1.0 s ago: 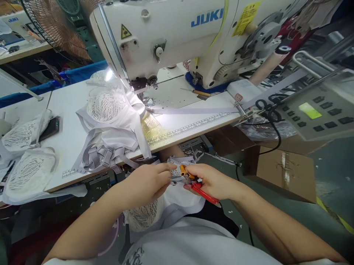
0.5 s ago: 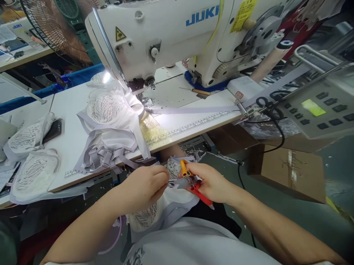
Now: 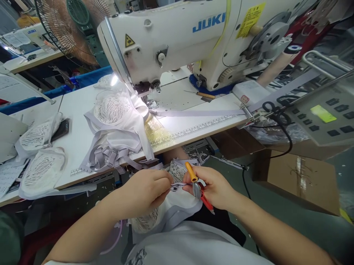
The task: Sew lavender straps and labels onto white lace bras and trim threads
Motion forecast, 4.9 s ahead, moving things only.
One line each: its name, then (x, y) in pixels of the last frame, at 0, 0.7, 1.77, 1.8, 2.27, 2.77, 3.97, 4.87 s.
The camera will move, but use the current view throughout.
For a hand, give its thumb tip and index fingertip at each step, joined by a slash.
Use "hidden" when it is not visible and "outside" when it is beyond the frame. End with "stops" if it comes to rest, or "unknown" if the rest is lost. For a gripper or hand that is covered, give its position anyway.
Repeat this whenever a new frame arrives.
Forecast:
red and orange handled scissors: (197, 188) (198, 192) (185, 224) (185, 224) (181, 207) (191, 203) (194, 197) (207, 234)
white lace bra with lavender trim: (168, 203) (163, 209) (157, 187) (157, 187) (172, 183) (175, 195) (171, 200) (160, 199)
left hand: (167, 189)/(167, 197) (179, 192)/(178, 191) (171, 200)/(174, 203) (172, 199)/(174, 203) (167, 192)/(173, 193) (169, 198)/(161, 203) (165, 217)/(175, 219) (155, 221)/(161, 227)
right hand: (185, 185)/(189, 186) (183, 191)/(188, 193) (186, 201)/(176, 203) (186, 201)/(177, 203) (178, 193)/(181, 193) (198, 208)/(199, 202) (202, 198)/(201, 198) (196, 203)/(200, 212)

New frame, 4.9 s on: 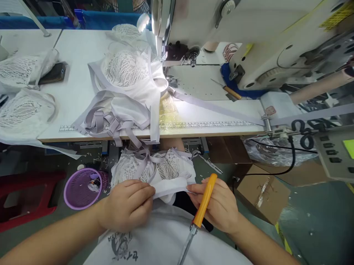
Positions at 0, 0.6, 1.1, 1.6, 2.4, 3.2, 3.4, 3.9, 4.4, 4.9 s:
red and orange handled scissors: (196, 222) (210, 190) (207, 186) (209, 177) (203, 188) (195, 189) (199, 190) (221, 214) (191, 203) (191, 172)
white lace bra with lavender trim: (156, 180) (153, 190) (152, 188) (150, 192) (151, 190) (161, 177) (163, 176) (160, 181) (157, 183) (151, 187)
left hand: (148, 200)/(153, 206) (153, 181)/(157, 179) (151, 183)/(154, 178) (151, 172)/(158, 172) (142, 178)/(148, 181) (178, 187)/(171, 192) (172, 180)/(168, 185) (159, 178)/(169, 177) (145, 171)/(147, 169) (154, 169)/(154, 169)
right hand: (191, 193)/(193, 202) (195, 187)/(201, 192) (193, 190)/(194, 189) (191, 182)/(199, 178) (190, 185)/(194, 189) (196, 187)/(195, 191) (196, 187)/(193, 187) (189, 213)/(200, 207) (170, 207)/(177, 191) (169, 174)/(173, 163)

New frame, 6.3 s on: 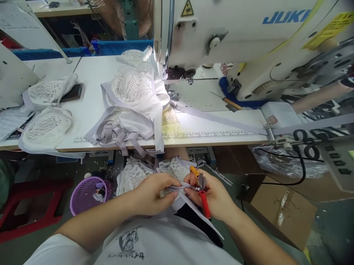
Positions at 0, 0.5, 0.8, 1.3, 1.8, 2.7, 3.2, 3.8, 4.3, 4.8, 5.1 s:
red and orange handled scissors: (201, 188) (209, 187) (217, 201) (216, 200) (217, 200) (213, 193) (186, 211) (203, 182) (200, 185) (197, 212) (183, 213)
white lace bra with lavender trim: (166, 193) (164, 190) (165, 188) (162, 189) (162, 188) (160, 186) (162, 186) (160, 191) (159, 191) (156, 193) (156, 193)
left hand: (176, 191)/(182, 189) (181, 190)/(180, 198) (182, 187)/(180, 194) (183, 188)/(179, 193) (183, 185)/(180, 191) (182, 183)/(182, 186) (179, 176)/(177, 178) (175, 182)/(173, 186) (176, 181)/(174, 179) (176, 179)/(174, 178) (181, 181)/(176, 178)
right hand: (185, 189)/(192, 188) (209, 209)/(203, 194) (212, 221)/(231, 209) (212, 219)/(231, 209) (212, 215)/(230, 209) (204, 206)/(226, 203) (187, 207)/(181, 206) (183, 186)/(190, 184) (187, 188)/(193, 187) (186, 205)/(186, 203) (180, 204)/(176, 207)

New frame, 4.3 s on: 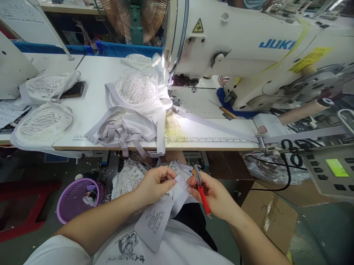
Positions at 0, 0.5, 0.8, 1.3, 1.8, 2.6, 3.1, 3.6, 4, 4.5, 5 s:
red and orange handled scissors: (200, 188) (198, 214) (184, 215) (219, 185) (227, 188) (226, 186) (224, 186) (218, 182) (222, 187) (220, 187) (241, 193)
left hand: (178, 183)/(175, 181) (177, 181)/(175, 180) (182, 183)/(177, 180) (184, 182)/(181, 180) (180, 184)/(183, 186) (180, 182)/(186, 185) (179, 188)/(186, 182) (178, 181)/(184, 181) (178, 178)/(185, 176) (182, 181)/(187, 181) (186, 171)/(188, 174)
right hand: (188, 190)/(193, 189) (187, 207)/(187, 205) (181, 205)/(178, 209) (196, 183)/(201, 181) (201, 187)/(205, 186) (198, 187)/(200, 191) (198, 187)/(202, 184) (199, 185)/(195, 175) (197, 189)/(198, 178) (195, 189)/(195, 181) (213, 189)/(210, 183)

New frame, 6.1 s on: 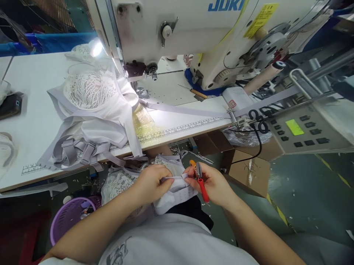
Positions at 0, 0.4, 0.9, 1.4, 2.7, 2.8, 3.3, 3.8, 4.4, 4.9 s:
red and orange handled scissors: (200, 179) (199, 177) (199, 179) (199, 179) (197, 180) (197, 180) (187, 180) (189, 180) (193, 172) (192, 172)
white lace bra with lavender trim: (158, 190) (159, 188) (158, 189) (154, 187) (149, 188) stops
left hand: (171, 180)/(171, 185) (173, 178)/(173, 184) (178, 176)/(177, 179) (177, 176)/(176, 179) (177, 182)/(179, 183) (177, 182)/(180, 183) (175, 182)/(179, 182) (176, 182)/(181, 180) (176, 180)/(176, 182) (175, 177)/(175, 187)
right hand: (185, 181)/(190, 178) (184, 180)/(190, 178) (184, 181)/(191, 179) (184, 181)/(190, 180) (183, 183)/(188, 181) (183, 183)/(187, 181) (182, 185)/(186, 184) (178, 186)/(184, 184) (181, 180)/(183, 178) (178, 181)/(185, 179)

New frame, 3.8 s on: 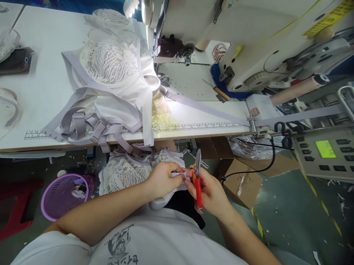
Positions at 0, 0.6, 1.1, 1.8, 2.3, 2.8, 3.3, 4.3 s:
red and orange handled scissors: (197, 179) (203, 171) (203, 172) (199, 174) (198, 178) (200, 210) (186, 226) (186, 226)
white lace bra with lavender trim: (150, 180) (151, 179) (152, 180) (153, 179) (153, 179) (156, 184) (152, 184) (148, 185)
left hand: (182, 177)/(188, 177) (183, 176)/(183, 178) (184, 173)/(181, 182) (184, 172)/(182, 178) (183, 177)/(183, 181) (167, 169)/(165, 172) (158, 168)/(160, 170) (156, 174)/(153, 183)
right hand: (184, 182)/(190, 181) (189, 176)/(191, 175) (187, 177)/(193, 176) (185, 180)/(190, 175) (187, 180)/(191, 177) (197, 187)/(197, 195) (193, 202)/(188, 206) (196, 204)/(190, 209)

